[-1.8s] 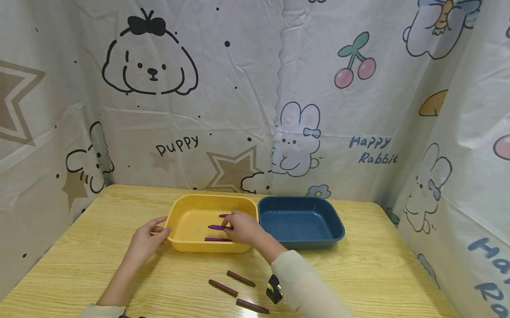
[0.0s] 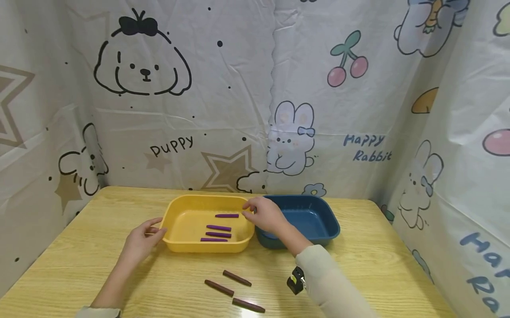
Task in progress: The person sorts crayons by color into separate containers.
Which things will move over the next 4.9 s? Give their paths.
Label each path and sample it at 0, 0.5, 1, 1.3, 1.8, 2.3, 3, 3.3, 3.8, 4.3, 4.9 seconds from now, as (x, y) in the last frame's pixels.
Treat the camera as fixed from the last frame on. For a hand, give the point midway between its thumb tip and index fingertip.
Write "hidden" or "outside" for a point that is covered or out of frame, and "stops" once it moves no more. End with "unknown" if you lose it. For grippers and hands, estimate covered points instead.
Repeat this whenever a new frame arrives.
brown crayon: (219, 288) (219, 288) (219, 288) (219, 288) (219, 288) (219, 288) (219, 288) (220, 288) (220, 288) (226, 272) (239, 245)
left hand: (167, 222) (167, 222) (165, 221) (164, 222) (167, 223) (189, 235) (226, 277) (226, 289) (221, 285) (228, 272) (242, 247)
right hand: (242, 211) (265, 208) (293, 206) (309, 207) (327, 210) (327, 213) stops

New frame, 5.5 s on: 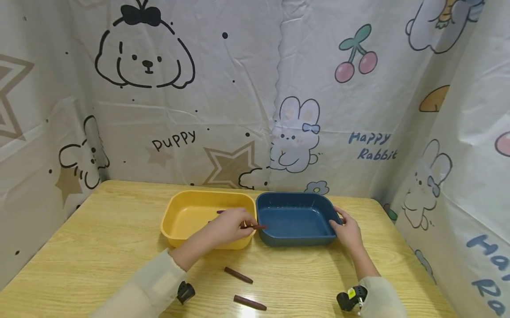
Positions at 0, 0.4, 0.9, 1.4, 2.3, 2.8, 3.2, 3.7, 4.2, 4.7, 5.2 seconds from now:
brown crayon: (253, 227) (265, 221) (267, 213) (272, 209) (277, 211) stops
left hand: (256, 228) (265, 223) (268, 214) (272, 211) (280, 212) (278, 215) (277, 219) (274, 225) (270, 236) (267, 250) (254, 263)

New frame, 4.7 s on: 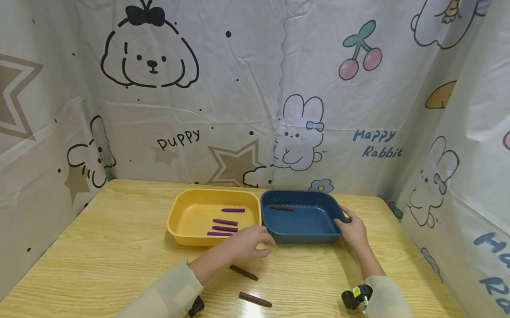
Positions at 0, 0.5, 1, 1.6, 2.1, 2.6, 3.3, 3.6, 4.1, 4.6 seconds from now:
brown crayon: (244, 273) (244, 273) (244, 272) (247, 270) (259, 258) (268, 237) (276, 216) (280, 212) (283, 209) (286, 209)
left hand: (272, 247) (259, 261) (245, 268) (246, 269) (258, 258) (268, 238) (275, 217) (277, 212) (282, 210) (285, 209)

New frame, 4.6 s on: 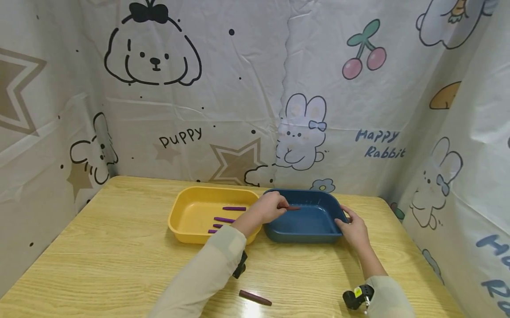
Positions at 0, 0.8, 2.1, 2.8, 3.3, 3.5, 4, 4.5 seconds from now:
brown crayon: (288, 208) (281, 221) stops
left hand: (286, 208) (281, 209) (277, 219) (272, 243) (267, 269) (264, 284) (257, 296) (257, 296)

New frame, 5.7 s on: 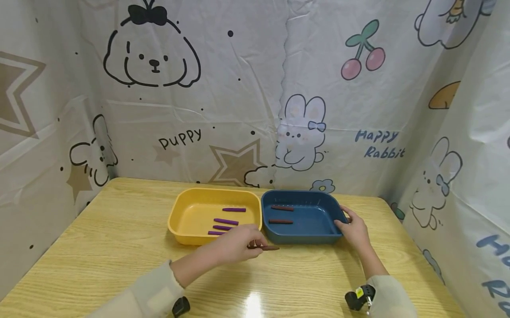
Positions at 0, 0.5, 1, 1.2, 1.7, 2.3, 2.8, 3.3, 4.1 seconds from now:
brown crayon: (264, 247) (271, 233) (275, 221) (275, 218) (280, 212) (281, 206) (282, 205) (277, 215) (277, 215)
left hand: (264, 249) (272, 234) (273, 223) (274, 219) (278, 213) (279, 207) (281, 205) (279, 203) (275, 205)

